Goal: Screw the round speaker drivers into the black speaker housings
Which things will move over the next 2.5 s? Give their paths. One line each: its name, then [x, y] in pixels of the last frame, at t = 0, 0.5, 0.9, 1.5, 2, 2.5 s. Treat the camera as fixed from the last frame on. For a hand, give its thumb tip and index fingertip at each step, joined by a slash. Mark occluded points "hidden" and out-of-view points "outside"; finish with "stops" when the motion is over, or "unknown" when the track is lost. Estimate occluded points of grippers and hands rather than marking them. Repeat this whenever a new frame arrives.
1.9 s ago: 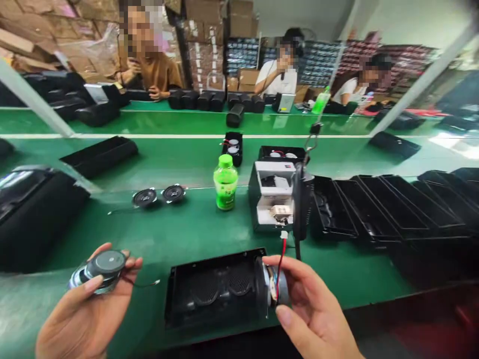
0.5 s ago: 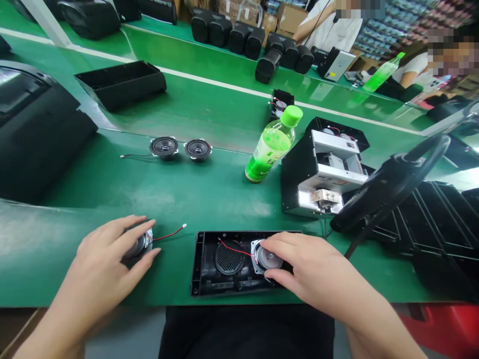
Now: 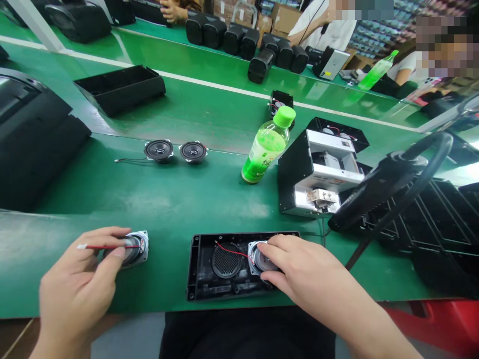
round speaker driver with red wire: [132, 248] [124, 254] [115, 260] [257, 270] [254, 259] [259, 255]
round speaker driver with red wire: [263, 258] [252, 255] [257, 257] [265, 260] [280, 256] [279, 252]
left hand: [124, 246]/[123, 250] [122, 247]/[123, 224] [131, 257]/[136, 240] [227, 274]/[247, 263] [212, 270]/[231, 254] [214, 273]/[231, 256]
right hand: [268, 274]/[260, 252] [250, 262]/[252, 265] [256, 260]/[250, 267] [262, 257]/[255, 263] [262, 259]/[260, 266] [263, 261]/[260, 269]

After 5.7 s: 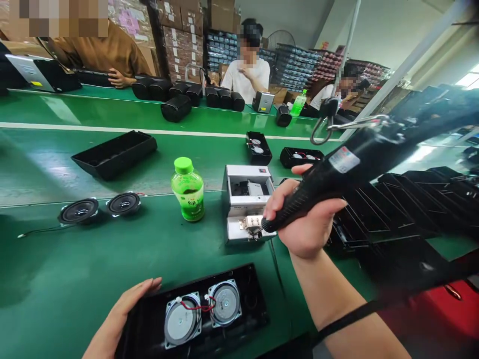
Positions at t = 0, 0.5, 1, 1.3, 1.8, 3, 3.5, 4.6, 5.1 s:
black electric screwdriver: [348, 168] [328, 178] [325, 197] [344, 203] [336, 251] [301, 249] [307, 252] [315, 271] [297, 268]
right hand: [337, 198]/[294, 175] [316, 206]/[278, 180] [303, 228]/[269, 187] [356, 222]/[291, 179] [388, 266]/[289, 220] [289, 280]/[243, 228] [328, 287]/[258, 229] [276, 261]/[252, 251] unknown

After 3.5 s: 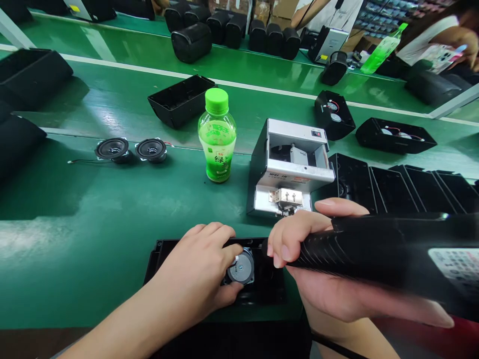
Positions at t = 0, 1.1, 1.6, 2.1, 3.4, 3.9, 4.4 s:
black electric screwdriver: [404, 255] [403, 283] [357, 268] [329, 259] hidden hidden hidden
left hand: [232, 278]/[238, 260] [233, 278]/[239, 259] [246, 297]/[237, 263] [242, 290]/[237, 258] [225, 269]/[238, 248] [225, 269]/[238, 251] [230, 272]/[239, 254]

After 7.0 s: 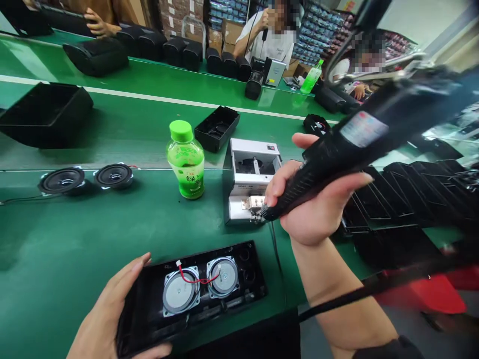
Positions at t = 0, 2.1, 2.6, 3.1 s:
black electric screwdriver: [359, 138] outside [372, 143] [260, 251]
right hand: [386, 175]/[295, 142] outside/[263, 331] [372, 168]/[297, 152] [293, 239]/[240, 204]

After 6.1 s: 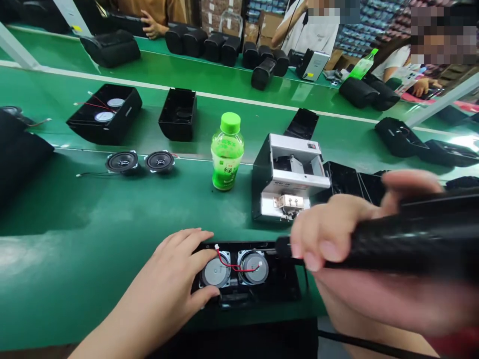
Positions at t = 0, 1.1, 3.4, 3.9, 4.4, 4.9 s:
black electric screwdriver: [415, 239] [276, 233] [287, 331] outside [410, 263] outside
left hand: [207, 283]/[216, 256] [213, 282]/[221, 264] [217, 285]/[219, 268] [214, 286]/[219, 267] [206, 277]/[208, 242] [192, 287]/[190, 235]

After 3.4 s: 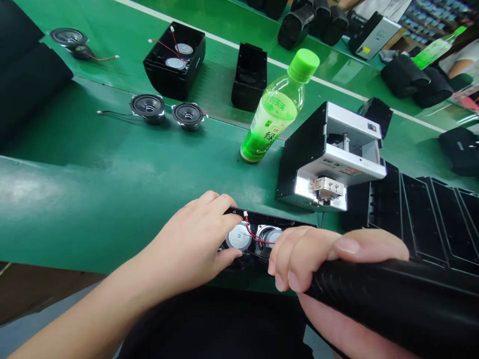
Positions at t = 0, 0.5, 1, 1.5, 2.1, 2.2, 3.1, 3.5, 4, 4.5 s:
left hand: [232, 248]/[236, 233] [229, 248]/[236, 232] [226, 238]/[232, 205] [213, 243]/[213, 194] [211, 244]/[211, 195] [212, 245]/[212, 194] [227, 269]/[215, 195] [218, 254]/[220, 201] [213, 250]/[220, 200] [212, 251]/[220, 201]
right hand: [381, 282]/[354, 268] [322, 324]/[303, 318] unknown

